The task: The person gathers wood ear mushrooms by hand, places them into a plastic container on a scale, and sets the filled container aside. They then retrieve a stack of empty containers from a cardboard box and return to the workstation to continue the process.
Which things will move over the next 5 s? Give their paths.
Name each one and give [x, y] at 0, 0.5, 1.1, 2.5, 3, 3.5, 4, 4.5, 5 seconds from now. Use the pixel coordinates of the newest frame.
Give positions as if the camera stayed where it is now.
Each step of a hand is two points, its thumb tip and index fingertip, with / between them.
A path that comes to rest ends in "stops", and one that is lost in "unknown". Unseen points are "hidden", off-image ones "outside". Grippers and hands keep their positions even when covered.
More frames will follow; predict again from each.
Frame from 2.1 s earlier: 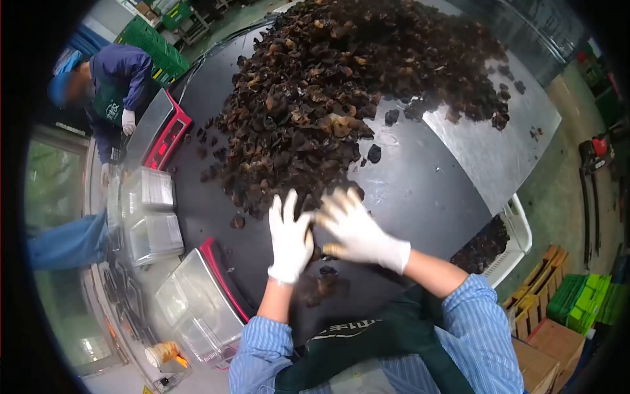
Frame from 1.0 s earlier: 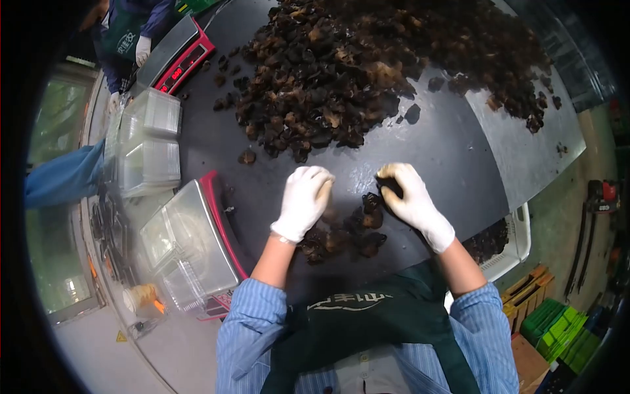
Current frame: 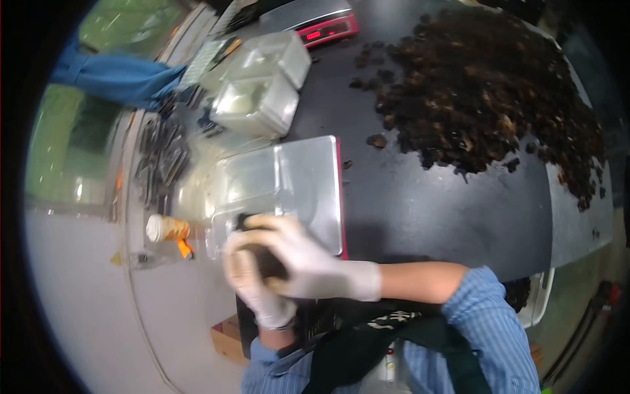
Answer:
clear plastic clamshell container: [246, 207] [258, 209] [263, 211] [263, 211] [263, 211] [263, 211] [263, 211] [263, 211] [272, 202]
handful of wood ear mushrooms: [264, 256] [273, 215] stops
handful of wood ear mushrooms: hidden hidden hidden [452, 224] [466, 227] [443, 220] [446, 229] [419, 237] [261, 214]
left hand: [240, 252]/[251, 236] [231, 216]/[231, 206] [428, 196]/[434, 168] [439, 242]/[448, 227] [461, 212]/[472, 195] [413, 251]/[411, 207] [436, 244]/[444, 213] [427, 258]/[427, 244] [267, 213]/[258, 198]
right hand: [272, 277]/[245, 237] [312, 239]/[301, 212] [524, 277]/[538, 267] [479, 258]/[483, 244] [494, 242]/[504, 226] [547, 282]/[546, 276] [458, 254]/[463, 230] [421, 229]/[419, 210] [353, 205]/[350, 193]

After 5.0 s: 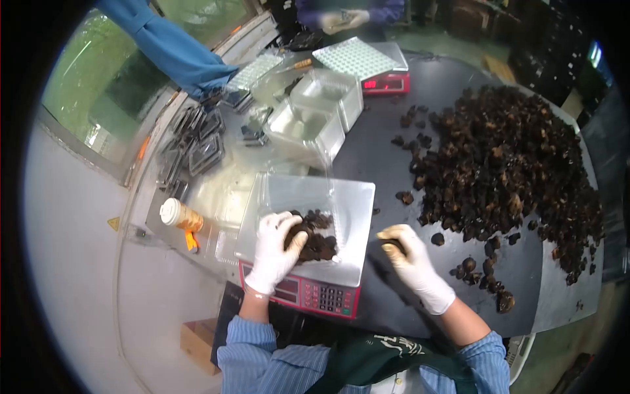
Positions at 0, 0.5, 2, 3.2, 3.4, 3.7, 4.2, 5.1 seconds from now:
clear plastic clamshell container: [303, 227] [314, 227] [314, 224] [320, 227] [320, 227] [320, 227] [323, 230] [303, 234]
handful of wood ear mushrooms: [295, 234] [317, 228] hidden hidden hidden hidden hidden hidden
left hand: [302, 236]/[298, 220] [310, 241]/[301, 215] [351, 245]/[353, 228] [423, 323]/[437, 303] [423, 320]/[435, 300] [368, 291]/[369, 283] [325, 244]/[320, 221] [199, 242]/[198, 218]
right hand: [383, 247]/[383, 237] [317, 246]/[315, 208] [444, 315]/[444, 310] [456, 299]/[452, 289] [466, 287]/[462, 283] [450, 267]/[448, 264] [352, 227]/[350, 219] [519, 313]/[520, 308]

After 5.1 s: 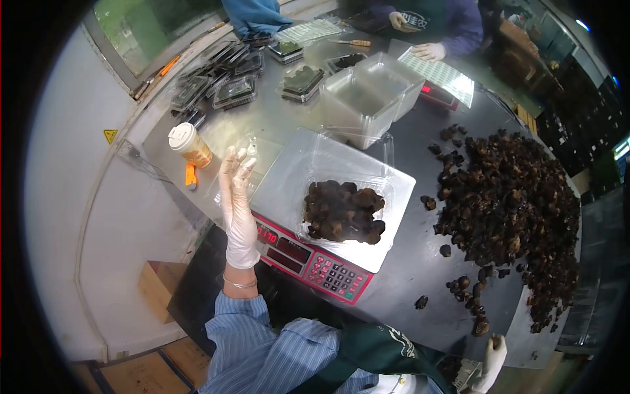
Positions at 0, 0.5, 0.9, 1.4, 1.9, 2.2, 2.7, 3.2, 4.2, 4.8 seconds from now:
clear plastic clamshell container: [346, 205] [346, 205] [345, 204] [342, 208] [343, 216] [343, 219] [354, 269] [322, 153] [281, 61] [275, 63]
left hand: [233, 177]/[233, 149] [250, 203]/[249, 181] [296, 227]/[288, 200] [297, 232]/[301, 215] [288, 234]/[298, 229] [302, 249]/[298, 236] [320, 257]/[325, 223] [292, 152]/[286, 123] [328, 84]/[324, 75] [210, 205]/[202, 198]
right hand: [492, 340]/[493, 336] [445, 249]/[442, 243] [424, 205]/[423, 194] [403, 176]/[398, 155] [387, 244]/[394, 221] [384, 248]/[385, 238] [402, 249]/[410, 252] [395, 278]/[401, 255] [427, 307]/[431, 300] [420, 308]/[422, 303]

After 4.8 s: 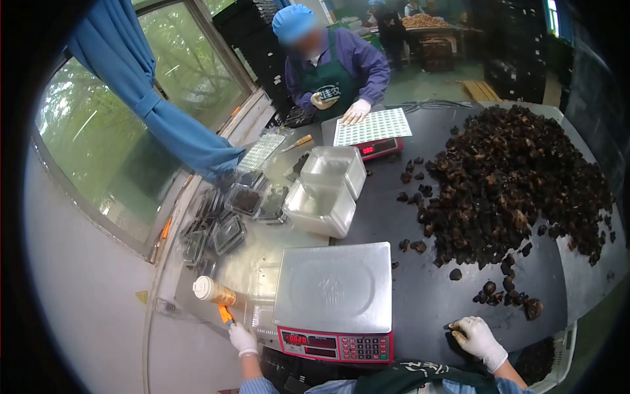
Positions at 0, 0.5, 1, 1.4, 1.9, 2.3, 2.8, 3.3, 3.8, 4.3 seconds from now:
clear plastic clamshell container: [264, 300] [248, 303] [302, 295] [308, 293] stops
handful of wood ear mushrooms: hidden hidden hidden hidden [476, 297] [476, 300] [476, 300] [476, 300] [488, 293] [506, 293]
left hand: [250, 331]/[241, 327] [223, 311]/[222, 313] [271, 323]/[259, 305] [436, 301]/[436, 274] [462, 273]/[466, 260] [445, 336]/[444, 308] [446, 311]/[444, 291] [436, 296]/[437, 276] [438, 304]/[432, 298] [423, 240]/[405, 227]
right hand: [453, 335]/[453, 330] [461, 337]/[461, 332] [494, 318]/[496, 313] [485, 307]/[492, 289] [495, 276]/[501, 259] [515, 315]/[520, 305] [511, 324]/[512, 315] [527, 319]/[529, 311] [491, 309]/[496, 304] [521, 291]/[523, 281]

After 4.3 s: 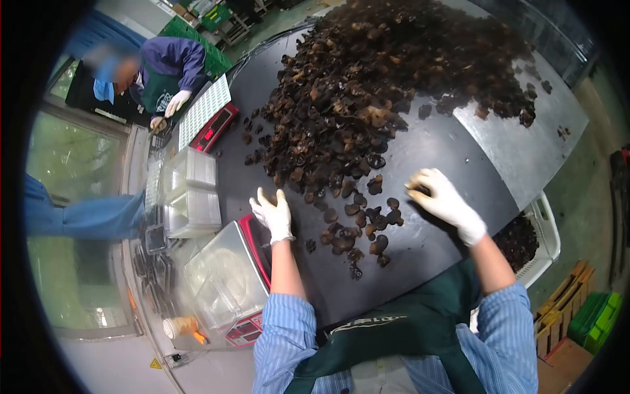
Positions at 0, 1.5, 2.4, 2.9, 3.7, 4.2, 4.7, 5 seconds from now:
handful of wood ear mushrooms: [356, 229] [356, 229] [358, 261] [365, 245] [346, 247] [334, 240] [343, 238] [348, 237]
left hand: [279, 192]/[257, 189] [336, 198]/[340, 186] [304, 234]/[304, 233] [294, 240]/[292, 237] [357, 289]/[319, 252] [339, 250]/[315, 228] [322, 235]/[322, 229] [326, 239]/[325, 231]
right hand: [412, 201]/[411, 188] [451, 224]/[453, 216] [354, 246]/[352, 241] [404, 216]/[406, 210] [387, 289]/[377, 239] [356, 260]/[340, 216] [426, 236]/[427, 212] [447, 236]/[450, 214]

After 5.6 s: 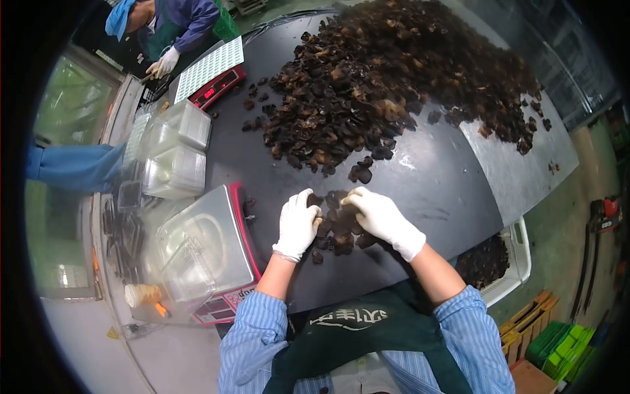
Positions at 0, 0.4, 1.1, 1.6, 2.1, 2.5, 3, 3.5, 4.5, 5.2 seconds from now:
handful of wood ear mushrooms: [340, 223] [335, 223] [335, 223] [327, 223] [336, 225] [344, 232] [334, 223] [184, 273] [195, 270] [203, 270]
left hand: [317, 220]/[316, 212] [392, 271]/[398, 254] [427, 282]/[443, 256] [285, 215]/[255, 204] [286, 196]/[270, 184] [335, 232]/[331, 207] [337, 217]/[322, 202] [162, 267]/[166, 254] [179, 269]/[171, 258] [190, 253]/[186, 248]
right hand: [359, 214]/[346, 201] [482, 244]/[482, 234] [472, 244]/[481, 222] [359, 247]/[354, 219] [362, 198]/[358, 183] [347, 254]/[335, 214] [338, 235]/[327, 212] [187, 285]/[162, 262] [259, 206]/[260, 205] [320, 244]/[315, 242]

